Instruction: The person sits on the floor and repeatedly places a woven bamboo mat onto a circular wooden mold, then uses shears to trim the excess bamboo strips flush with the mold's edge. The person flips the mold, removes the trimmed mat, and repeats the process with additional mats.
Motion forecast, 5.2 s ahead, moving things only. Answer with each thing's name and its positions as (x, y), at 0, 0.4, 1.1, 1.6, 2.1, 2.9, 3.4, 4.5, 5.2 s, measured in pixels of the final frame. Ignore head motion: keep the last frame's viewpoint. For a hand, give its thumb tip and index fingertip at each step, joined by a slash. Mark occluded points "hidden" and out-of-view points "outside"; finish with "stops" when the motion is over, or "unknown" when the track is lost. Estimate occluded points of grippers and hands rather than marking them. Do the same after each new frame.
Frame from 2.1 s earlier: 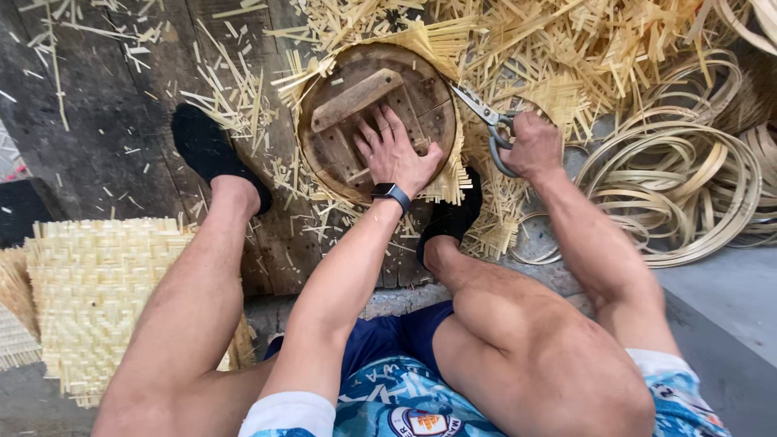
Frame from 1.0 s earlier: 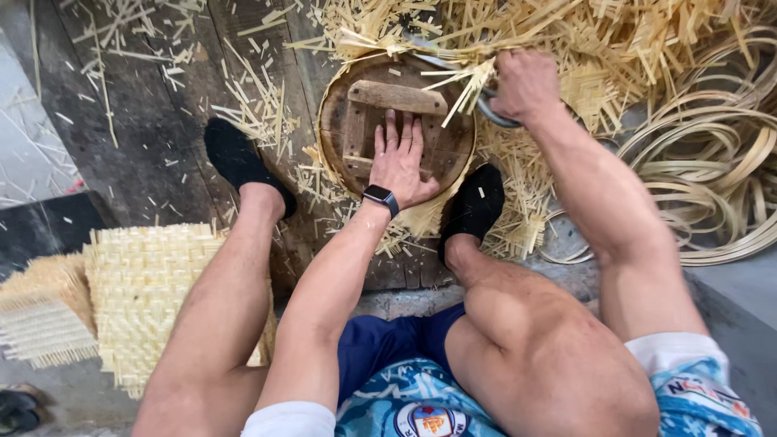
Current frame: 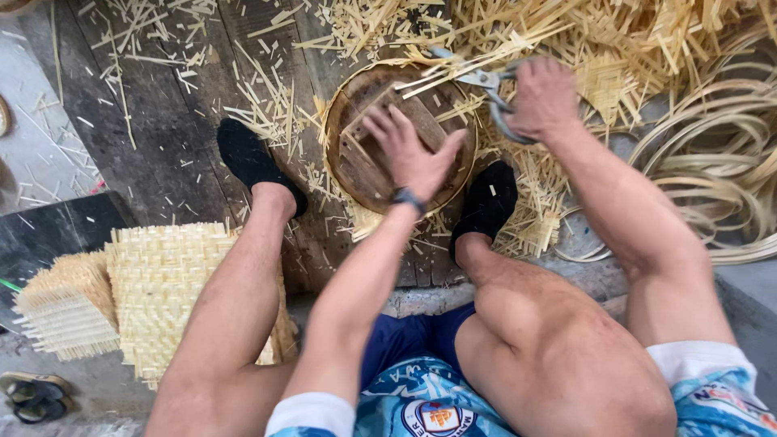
round wooden mold: (401, 137) (392, 136) (398, 137) (394, 143) (385, 143) (390, 139) (396, 141) (392, 143) (402, 147)
large metal shears: (490, 83) (491, 93) (464, 76) (468, 85) (460, 89) (453, 79) (483, 72) (492, 91) (467, 89)
round rimmed woven bamboo tray: (401, 137) (392, 135) (398, 137) (394, 143) (385, 143) (390, 139) (395, 141) (392, 143) (403, 146)
left hand: (454, 138)/(384, 107) (446, 154)/(398, 104) (436, 182)/(421, 116) (414, 195)/(430, 136) (441, 146)/(391, 120) (433, 187)/(411, 135) (427, 201)/(418, 147) (441, 170)/(396, 117) (436, 192)/(422, 126)
right hand: (497, 102)/(527, 74) (508, 93)/(525, 93) (497, 90)/(510, 75) (495, 97)/(504, 85) (481, 89)/(495, 86) (470, 86)/(499, 65) (494, 95)/(521, 58) (511, 96)/(526, 89) (482, 87)/(491, 86)

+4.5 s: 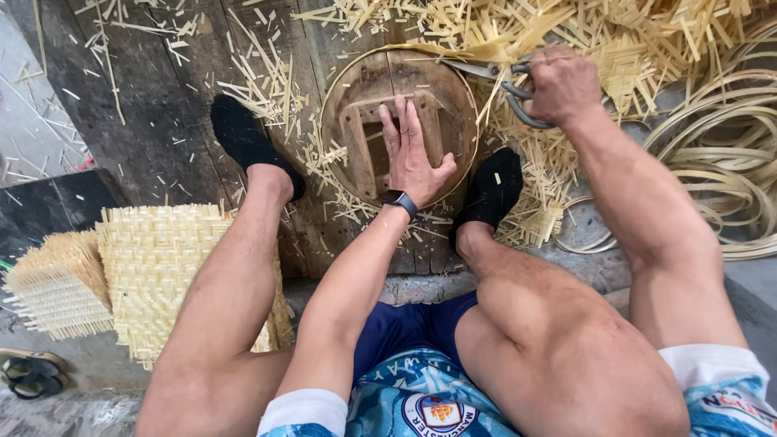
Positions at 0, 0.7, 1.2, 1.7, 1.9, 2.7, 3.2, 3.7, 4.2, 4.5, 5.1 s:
round wooden mold: (398, 129) (409, 133) (393, 127) (393, 127) (393, 127) (401, 109) (407, 111) (405, 113) (445, 99) (473, 114) (487, 146)
large metal shears: (504, 75) (478, 72) (610, 17) (598, 24) stops
round rimmed woven bamboo tray: (398, 129) (409, 133) (397, 130) (395, 120) (392, 121) (399, 110) (406, 112) (405, 115) (416, 88) (422, 56) hidden
left hand: (449, 158)/(404, 102) (443, 180)/(431, 112) (404, 73)/(403, 61) (427, 48)/(416, 46) (399, 32)/(393, 41) (342, 166)/(343, 167) (388, 190)/(382, 190) (391, 190)/(384, 188) (390, 177)/(357, 145) (388, 147)/(363, 100) outside
right hand: (524, 82)/(540, 73) (493, 71)/(503, 70) (591, 30)/(627, 8) (461, 107)/(467, 110) (461, 120)/(470, 119) (475, 128)/(481, 118) (479, 135)/(485, 129) (477, 137)/(488, 127) (443, 93)/(437, 81) (531, 110)/(492, 92) (553, 146)/(500, 118)

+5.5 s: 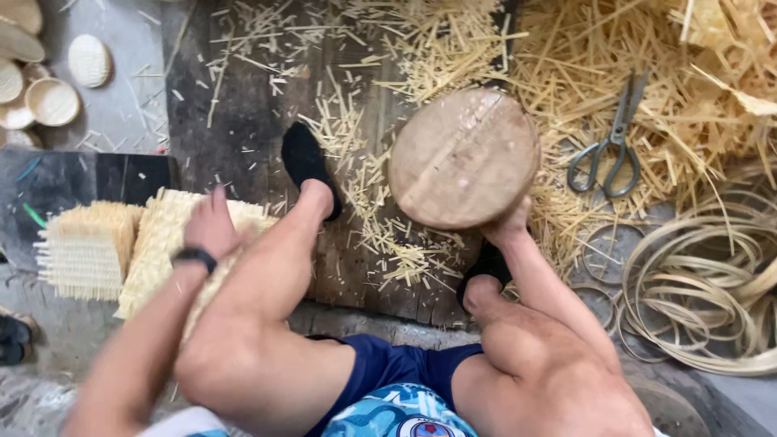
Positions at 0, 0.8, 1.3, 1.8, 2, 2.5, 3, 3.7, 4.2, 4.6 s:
round wooden mold: (464, 159) (433, 148) (433, 148) (433, 148) hidden hidden hidden hidden hidden hidden
square woven bamboo mat: (182, 249) (83, 260) (170, 212) (331, 124) (432, 150) (433, 146) (423, 143) (428, 148) (421, 127) (415, 138)
left hand: (252, 226)/(228, 197) (37, 277)/(47, 281) unknown
right hand: (523, 173)/(487, 155) (482, 213)/(470, 216) (482, 216)/(474, 219) (525, 184)/(509, 183) (540, 164)/(521, 159) (493, 146)/(510, 148) (426, 189)/(431, 152) (431, 192)/(433, 151) (759, 237)/outside unknown

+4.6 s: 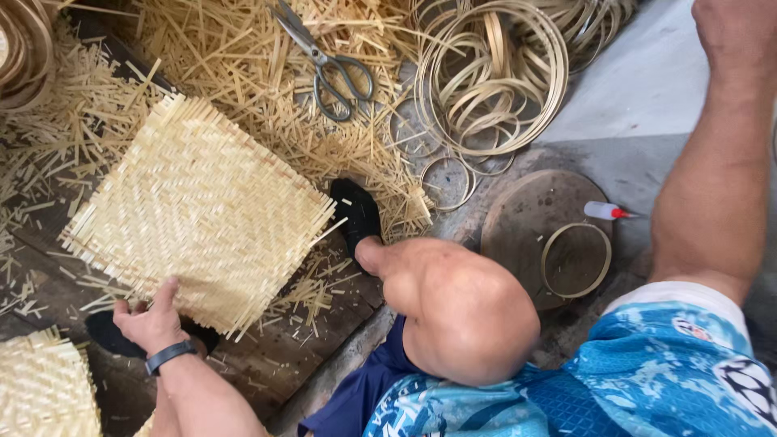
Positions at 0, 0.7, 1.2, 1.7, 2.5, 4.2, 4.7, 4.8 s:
square woven bamboo mat: (200, 216) (216, 222) (216, 222) (216, 222) (216, 222) (231, 214) (219, 196) (221, 207)
bamboo hoop: (492, 79) (517, 71) (466, 41) (206, 240) (223, 201) (238, 206) stops
left hand: (171, 280)/(125, 295) (128, 301)/(95, 327) (86, 291)/(11, 305) (30, 335)/(79, 336) (176, 259)/(157, 255) unknown

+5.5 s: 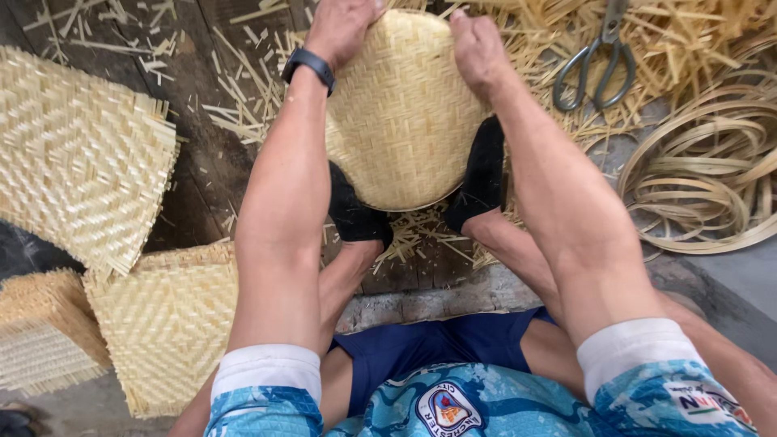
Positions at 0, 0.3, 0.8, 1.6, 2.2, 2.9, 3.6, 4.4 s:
round wooden mold: hidden hidden hidden hidden (437, 120) (422, 151) (400, 156) (394, 132)
large metal shears: (608, 42) (608, 42) (608, 42) (608, 42) (608, 42) (608, 42) (584, 62) (512, 130)
square woven bamboo mat: (403, 109) (396, 120) (407, 166) (387, 160) (424, 186) (433, 171) (417, 166) (400, 138)
bamboo hoop: (406, 112) (397, 116) (421, 137) (401, 127) (438, 162) (422, 151) (400, 156) (394, 132)
left hand: (376, 7)/(368, 16) (306, 45)/(308, 81) (324, 84)/(340, 107) (292, 127)/(304, 127) (264, 147)/(294, 125) (398, 168)/(353, 139) (445, 135)/(370, 108) (447, 152)/(422, 97)
right hand: (460, 13)/(456, 50) (461, 14)/(454, 39) (503, 99)/(508, 95) (498, 143)/(505, 129) (594, 98)/(538, 103) (432, 148)/(424, 97) (560, 119)/(593, 91) (505, 157)/(533, 132)

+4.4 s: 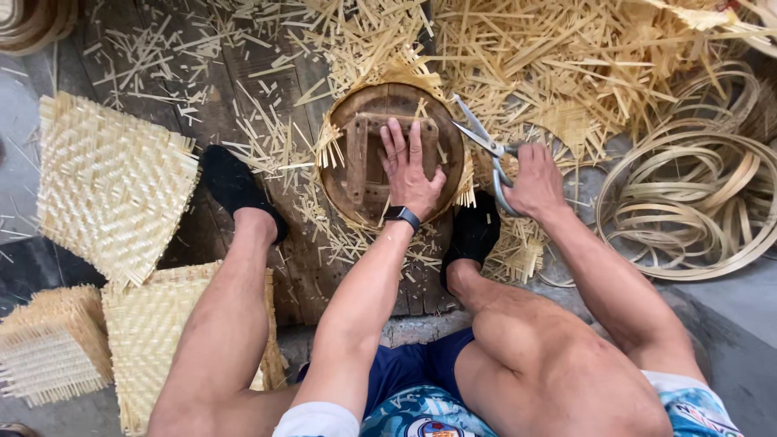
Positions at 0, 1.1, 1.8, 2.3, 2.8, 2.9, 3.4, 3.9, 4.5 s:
round wooden mold: (391, 154) (398, 156) (397, 158) (394, 165) (396, 164) (400, 168) (392, 173) (393, 178) (396, 164)
large metal shears: (497, 151) (476, 121) (505, 120) (489, 121) (491, 120) (484, 121) (469, 120) (466, 129) (469, 119)
square woven bamboo mat: (391, 152) (398, 156) (397, 158) (394, 165) (396, 164) (400, 168) (392, 173) (393, 178) (396, 164)
bamboo hoop: (391, 154) (398, 156) (397, 158) (394, 165) (396, 164) (400, 168) (392, 173) (393, 178) (396, 164)
left hand: (439, 171)/(413, 122) (435, 196)/(441, 141) (438, 190)/(417, 144) (440, 197)/(417, 151) (428, 220)/(422, 169) (428, 223)/(425, 172) (441, 165)/(377, 142) (442, 193)/(400, 145) (428, 204)/(411, 143)
right hand: (493, 175)/(518, 152) (491, 138)/(508, 112) (514, 149)/(534, 132) (511, 129)/(521, 126) (495, 132)/(521, 122) (479, 124)/(509, 104) (487, 147)/(506, 116) (491, 147)/(508, 125) (483, 121)/(501, 113)

